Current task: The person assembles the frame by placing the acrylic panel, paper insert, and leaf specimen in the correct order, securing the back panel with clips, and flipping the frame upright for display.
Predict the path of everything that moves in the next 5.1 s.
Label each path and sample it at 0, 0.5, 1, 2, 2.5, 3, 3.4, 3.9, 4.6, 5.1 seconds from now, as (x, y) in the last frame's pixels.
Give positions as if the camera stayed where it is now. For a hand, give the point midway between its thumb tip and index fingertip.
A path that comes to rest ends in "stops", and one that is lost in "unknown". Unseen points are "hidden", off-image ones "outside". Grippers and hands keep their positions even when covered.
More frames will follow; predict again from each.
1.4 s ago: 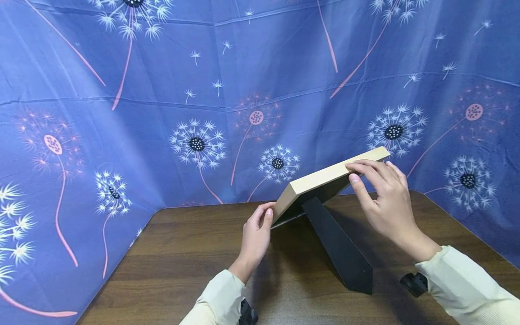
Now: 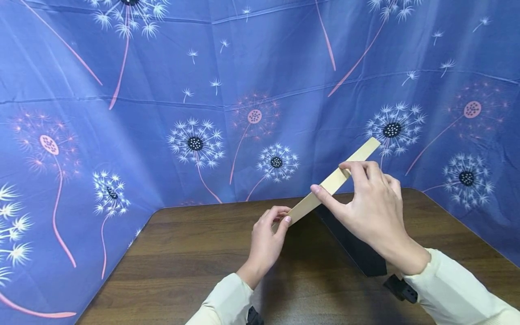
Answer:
wooden picture frame with green leaves: (324, 191) (322, 193) (321, 195) (314, 210) (313, 211) (315, 215) (317, 217) (317, 218) (313, 214) (312, 212)
left hand: (296, 217) (310, 225) (314, 231) (279, 222) (263, 217) (258, 218) (265, 221) (267, 222) (265, 233) (267, 241)
right hand: (334, 180) (355, 175) (356, 174) (372, 168) (371, 171) (376, 166) (376, 163) (384, 180) (381, 168) (372, 169)

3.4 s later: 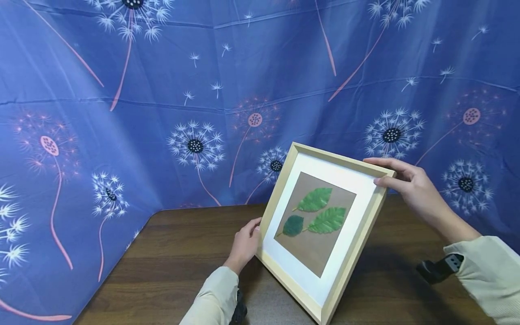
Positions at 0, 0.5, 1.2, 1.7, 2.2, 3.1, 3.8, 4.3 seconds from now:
wooden picture frame with green leaves: (316, 221) (316, 221) (313, 218) (312, 216) (311, 216) (308, 215) stops
left hand: (265, 224) (266, 226) (264, 236) (266, 245) (264, 242) (263, 254) stops
right hand: (376, 168) (384, 184) (381, 172) (372, 173) (368, 212) (363, 230) (360, 253) (361, 253)

